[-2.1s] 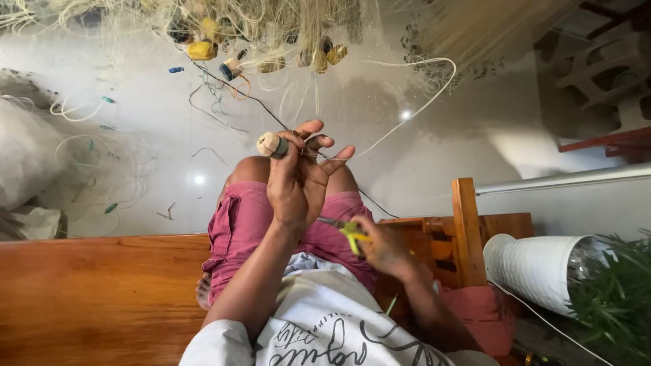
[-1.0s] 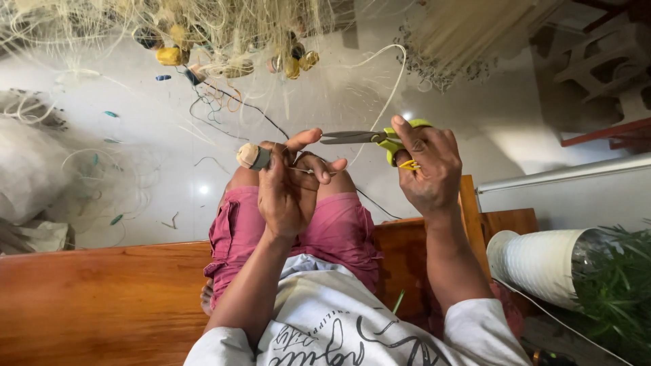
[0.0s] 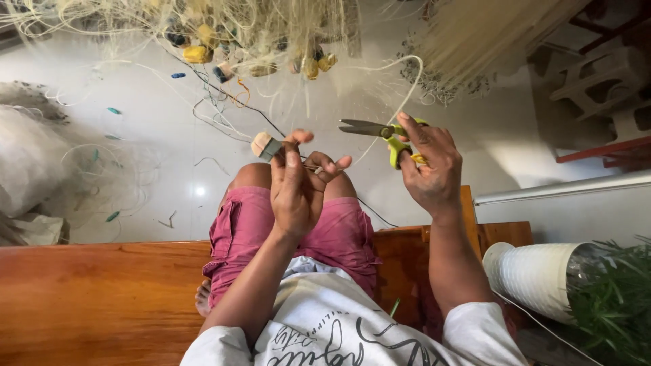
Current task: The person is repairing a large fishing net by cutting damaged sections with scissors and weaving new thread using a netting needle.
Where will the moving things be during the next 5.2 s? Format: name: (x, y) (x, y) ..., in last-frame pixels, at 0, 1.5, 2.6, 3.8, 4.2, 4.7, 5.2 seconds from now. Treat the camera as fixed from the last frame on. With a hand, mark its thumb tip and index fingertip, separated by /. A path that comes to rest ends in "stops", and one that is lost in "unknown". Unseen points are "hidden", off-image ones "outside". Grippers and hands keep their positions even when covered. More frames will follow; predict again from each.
green-handled scissors: (388, 131) (363, 158) (377, 169) (343, 161) (346, 158) (381, 142) (454, 121)
yellow netting needle: (418, 159) (411, 182) (426, 188) (395, 184) (397, 182) (425, 174) (428, 161)
cream and grey net float: (265, 146) (257, 153) (236, 147) (246, 160) (247, 161) (257, 144) (287, 135)
left hand: (293, 156)/(298, 155) (307, 162)/(290, 172) (281, 132)/(282, 132) (284, 150)/(287, 149) (285, 152)/(287, 147) (289, 153)/(279, 137) (308, 136)/(334, 135)
right hand: (399, 144)/(403, 116) (397, 176)/(376, 147) (392, 182)/(378, 151) (377, 179)/(350, 144) (381, 179)/(356, 143) (402, 154)/(392, 125) (391, 137)/(427, 116)

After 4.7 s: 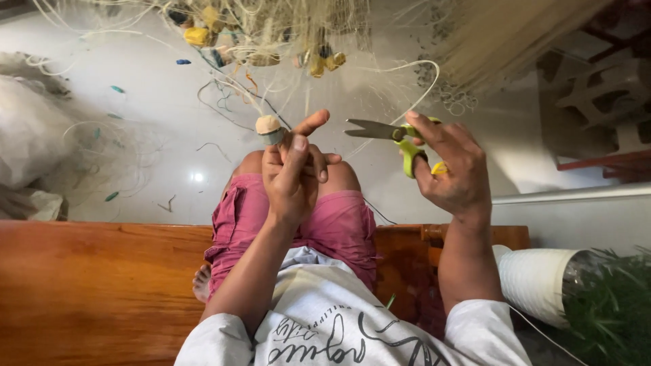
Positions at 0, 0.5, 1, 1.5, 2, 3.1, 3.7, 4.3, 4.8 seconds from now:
green-handled scissors: (399, 133) (469, 114) (504, 127) (465, 106) (385, 142) (388, 145) (320, 246) stops
yellow netting needle: (438, 169) (442, 156) (456, 164) (452, 144) (412, 166) (417, 169) (339, 250) (372, 178) (372, 157)
cream and grey net float: (270, 129) (301, 121) (304, 133) (298, 149) (295, 156) (304, 167) (197, 115) (263, 127) (329, 154)
left hand: (301, 140)/(293, 123) (323, 123)/(349, 124) (322, 126)/(319, 124) (318, 138)/(308, 134) (318, 143)/(303, 140) (332, 153)/(316, 153) (200, 125)/(203, 103) (275, 122)/(265, 117) (345, 152)/(352, 135)
right hand: (415, 147)/(409, 117) (406, 130)/(445, 111) (444, 129)/(478, 120) (420, 118)/(453, 102) (389, 151)/(387, 124) (396, 147)/(388, 125) (339, 258)/(322, 241) (380, 180)/(363, 182) (376, 155)/(368, 144)

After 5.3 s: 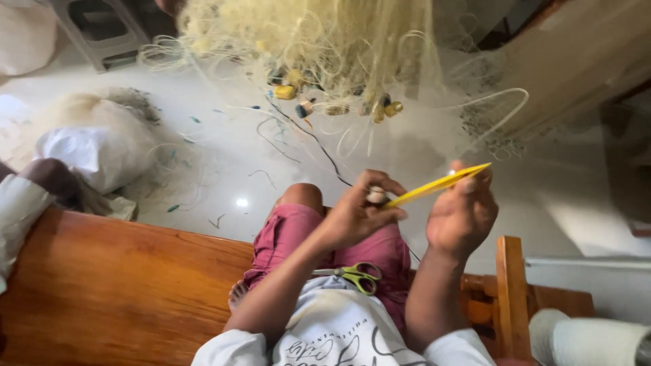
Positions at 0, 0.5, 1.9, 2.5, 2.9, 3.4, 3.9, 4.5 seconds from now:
yellow netting needle: (437, 185) (473, 177) (522, 187) (401, 205) (393, 209) (414, 185) (386, 174) (394, 180)
cream and grey net float: (376, 195) (326, 182) (327, 176) (324, 193) (321, 193) (320, 181) (318, 176) (300, 183)
left hand: (405, 216)/(396, 188) (356, 181)/(334, 172) (363, 194)/(331, 169) (362, 203)/(327, 183) (361, 202)/(326, 182) (347, 179)/(325, 169) (332, 171)/(322, 168) (303, 186)/(302, 173)
right hand: (468, 181)/(470, 174) (526, 176)/(515, 154) (550, 186)/(535, 175) (379, 213)/(382, 187) (382, 199)/(371, 195) (389, 183)/(385, 179) (366, 171)/(362, 167) (372, 175)/(368, 172)

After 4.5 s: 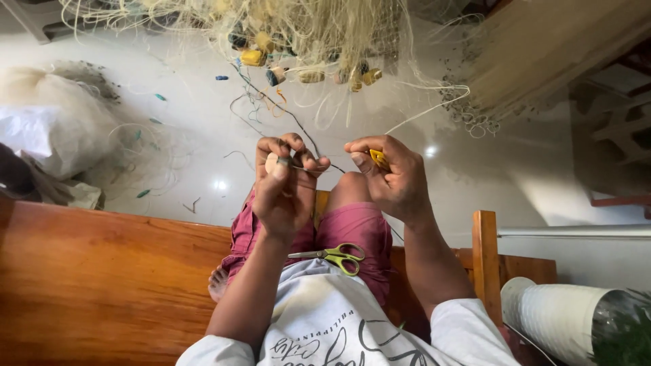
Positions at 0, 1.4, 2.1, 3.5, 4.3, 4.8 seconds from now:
yellow netting needle: (378, 159) (375, 169) (375, 178) (312, 251) (375, 153) (408, 211)
cream and grey net float: (278, 164) (289, 176) (288, 179) (294, 165) (302, 167) (299, 159)
left hand: (281, 167)/(280, 153) (325, 160)/(305, 168) (326, 161)/(306, 170) (335, 154)/(312, 160) (344, 157)/(318, 163) (338, 150)/(314, 156)
right hand: (355, 153)/(351, 150) (342, 152)/(342, 149) (338, 159)/(339, 156) (311, 255)/(305, 260) (376, 164)/(370, 142) (409, 222)/(399, 198)

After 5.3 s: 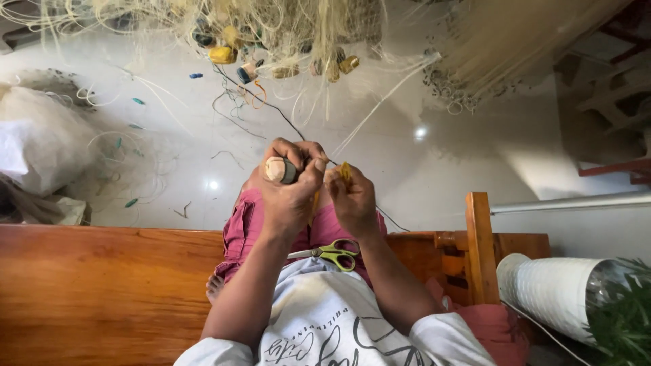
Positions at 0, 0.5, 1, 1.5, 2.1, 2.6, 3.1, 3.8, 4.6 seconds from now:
yellow netting needle: (344, 174) (326, 213) (315, 164) (343, 201) (354, 163) (390, 210) (321, 143) (312, 162) (526, 284)
cream and grey net float: (280, 170) (259, 171) (251, 174) (282, 152) (275, 167) (262, 170) (253, 169) (279, 162) (270, 175)
left hand: (326, 159)/(298, 166) (310, 169)/(274, 162) (294, 175)/(267, 161) (320, 172)/(301, 152) (319, 159)/(296, 162) (311, 150)/(283, 163) (291, 163)/(269, 164) (285, 160)/(296, 160) (308, 172)/(291, 172)
right hand: (335, 176)/(330, 185) (344, 217)/(311, 227) (327, 165)/(327, 161) (339, 217)/(340, 214) (334, 173)/(339, 184) (345, 213)/(336, 209) (331, 147)/(325, 134) (317, 170)/(308, 170) (520, 292)/(556, 286)

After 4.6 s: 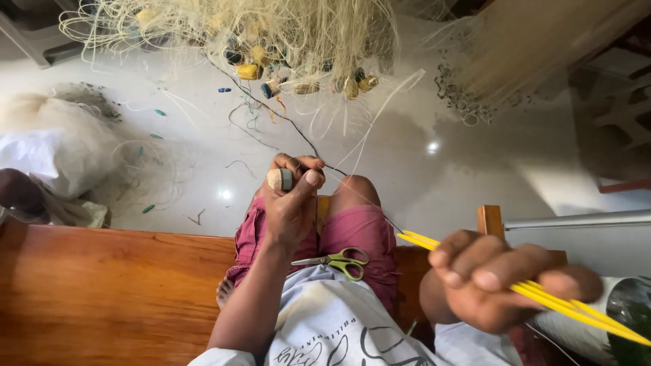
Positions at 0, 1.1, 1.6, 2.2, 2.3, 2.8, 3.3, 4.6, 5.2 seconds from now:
yellow netting needle: (524, 288) (318, 122) (465, 170) (410, 237) (389, 250) (329, 170) (300, 154) (352, 292) (338, 263)
cream and grey net float: (280, 180) (245, 173) (272, 166) (229, 181) (235, 180) (240, 184) (229, 183) (232, 194) (243, 190)
left hand: (315, 178)/(299, 178) (269, 152)/(261, 163) (299, 150)/(297, 142) (253, 168)/(246, 168) (280, 169)/(250, 171) (299, 179)/(248, 170) (240, 186)/(245, 169) (261, 179)/(250, 182) (279, 172)/(254, 180)
right hand: (519, 296)/(552, 289) (330, 126)/(339, 117) (480, 184)/(475, 165) (403, 246)/(389, 229) (385, 258)/(374, 244) (339, 181)/(332, 176) (312, 155)/(303, 149) (335, 294)/(341, 282) (335, 273)/(323, 264)

